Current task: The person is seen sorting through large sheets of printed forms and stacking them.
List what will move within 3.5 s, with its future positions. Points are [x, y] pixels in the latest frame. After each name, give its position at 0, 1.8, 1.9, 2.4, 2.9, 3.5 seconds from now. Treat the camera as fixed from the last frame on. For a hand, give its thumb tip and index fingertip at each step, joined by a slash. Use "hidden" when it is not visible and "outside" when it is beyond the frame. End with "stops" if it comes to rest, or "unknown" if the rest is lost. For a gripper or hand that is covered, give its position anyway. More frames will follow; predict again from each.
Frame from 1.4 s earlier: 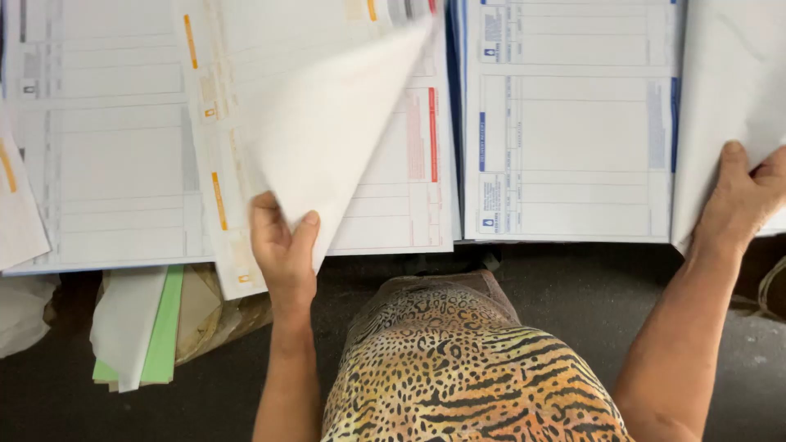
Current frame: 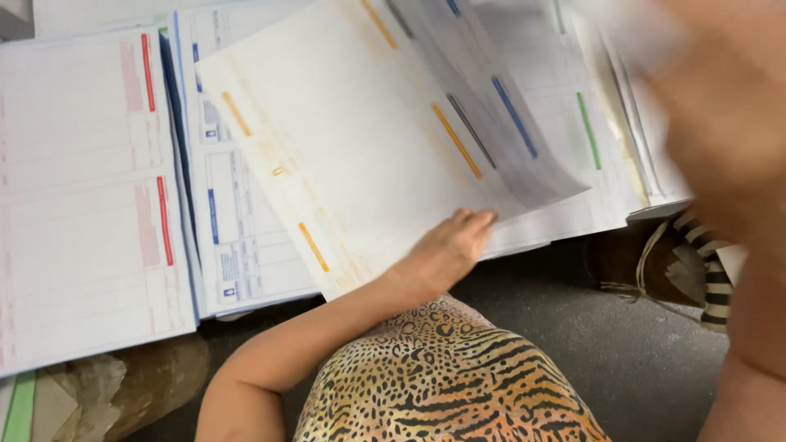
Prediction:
sheaf of printed forms: [639, 37] hidden [475, 97] [422, 103] [471, 58] [458, 72]
left hand: [467, 241]/[487, 225] [170, 70]/[68, 17] [182, 80]/[136, 66] [249, 62]/outside [241, 80]/[110, 1] [241, 93]/outside

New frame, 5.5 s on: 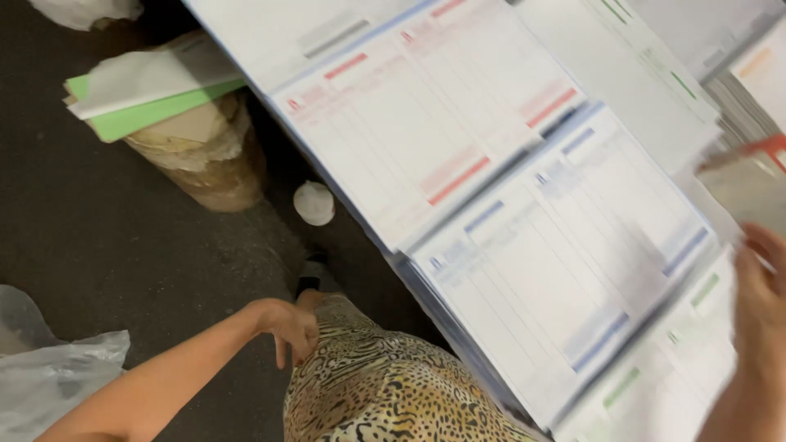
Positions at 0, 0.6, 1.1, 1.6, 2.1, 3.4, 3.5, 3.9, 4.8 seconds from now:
sheaf of printed forms with orange-marked top sheet: hidden outside outside [391, 2] [449, 61] [535, 176] [546, 189] [547, 185] [664, 211]
set of forms with orange-marked top sheet: hidden hidden hidden outside outside [389, 25] [399, 33] [393, 20] outside
left hand: [303, 363]/[303, 359] [271, 350]/[280, 343] [271, 164]/[277, 159] [247, 8]/outside outside [354, 131]/[373, 132] [354, 136]/[376, 135] [352, 130]/[365, 123] outside
right hand: [705, 220]/[710, 198] [245, 38]/[248, 5] [288, 7]/[301, 11] [357, 115]/[360, 101] [355, 148]/[365, 141] [505, 288]/[490, 283] [486, 295]/[480, 287] [454, 274]/[463, 269] [572, 258]/[605, 240]

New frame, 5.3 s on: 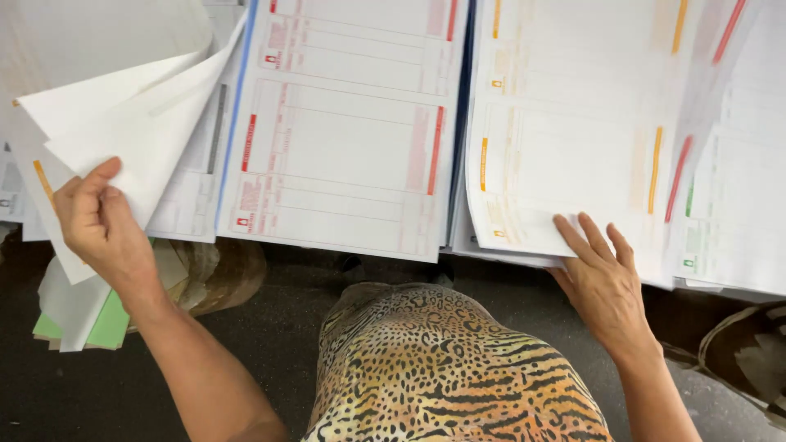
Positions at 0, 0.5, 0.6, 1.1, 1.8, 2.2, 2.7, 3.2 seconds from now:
sheaf of printed forms with orange-marked top sheet: [583, 104] [540, 120] [563, 131] [718, 134] [705, 145] [701, 140] [699, 153] outside
set of forms with orange-marked top sheet: [117, 104] [215, 116] [247, 110] [210, 101] [259, 96] [401, 107] [391, 97] [582, 116]
left hand: [115, 201]/[119, 173] [281, 219]/[296, 216] [302, 241]/[308, 227] [248, 229]/[240, 223] [328, 192]/[357, 181] [418, 229]/[423, 219] [394, 177]/[383, 174] [587, 219]/[593, 211]
right hand: [550, 267]/[566, 257] [561, 225]/[564, 223] [615, 196]/[624, 182] [736, 241]/[716, 242] [657, 263]/[658, 245] [688, 247]/[698, 247] [692, 224]/[702, 222] [761, 192]/[747, 162]

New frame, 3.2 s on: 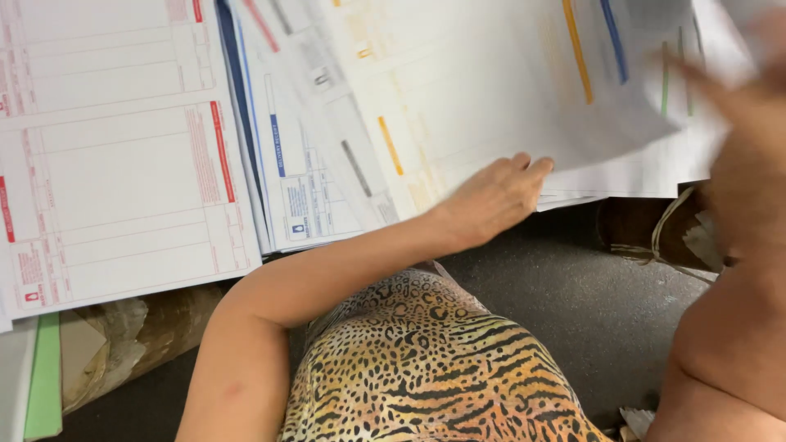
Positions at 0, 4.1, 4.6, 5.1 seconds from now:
sheaf of printed forms with orange-marked top sheet: [743, 37] [679, 136] [649, 128] [621, 120]
set of forms with orange-marked top sheet: hidden [27, 206] outside [254, 177]
left hand: [519, 188]/[524, 178] [142, 309]/[137, 298] [51, 291]/[19, 285] [335, 287]/[342, 259]
right hand: [643, 136]/[622, 108] [646, 166]/[705, 128] unknown

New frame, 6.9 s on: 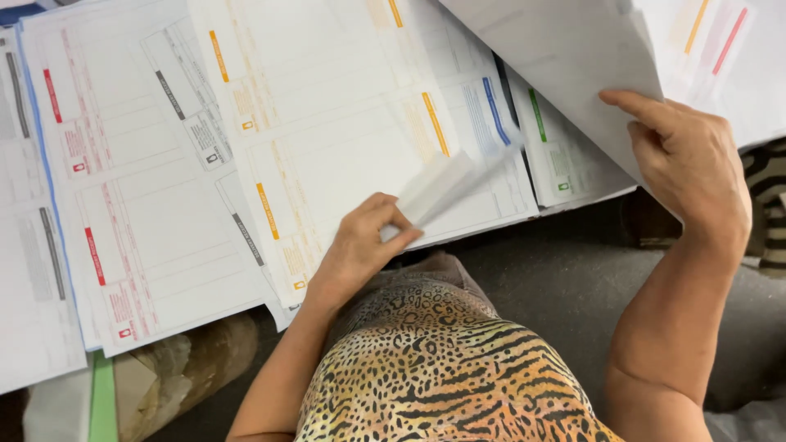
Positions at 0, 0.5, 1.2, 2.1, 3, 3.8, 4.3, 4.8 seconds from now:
sheaf of printed forms with orange-marked top sheet: [589, 61] [571, 63] [546, 65] hidden [476, 4] [461, 15] [572, 44] outside
set of forms with orange-marked top sheet: [344, 129] [452, 101] [456, 165] hidden hidden hidden hidden hidden
left hand: [414, 235]/[410, 230] [525, 215]/[552, 202] [551, 189]/[533, 189] outside [226, 76]/[226, 73] [238, 175]/[159, 160] [391, 182]/[383, 170] [446, 195]/[449, 176]

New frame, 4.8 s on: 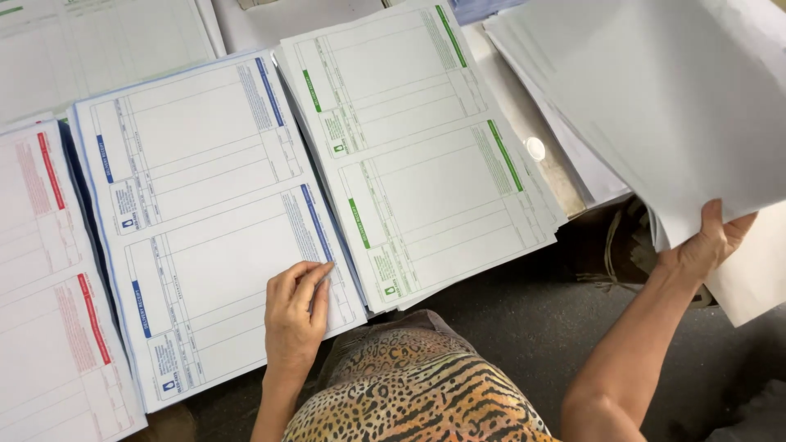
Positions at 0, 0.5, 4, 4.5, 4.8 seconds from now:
sheaf of printed forms with orange-marked top sheet: [663, 98] [606, 78] hidden hidden hidden
left hand: [327, 285]/[329, 267] [325, 284]/[328, 265] [395, 278]/[391, 248] [273, 338]/[253, 318] [153, 375]/[150, 366]
right hand: [709, 197]/[748, 182] [656, 144]/[680, 149] [414, 218]/[431, 220] [309, 283]/[302, 286] [189, 285]/[186, 280]

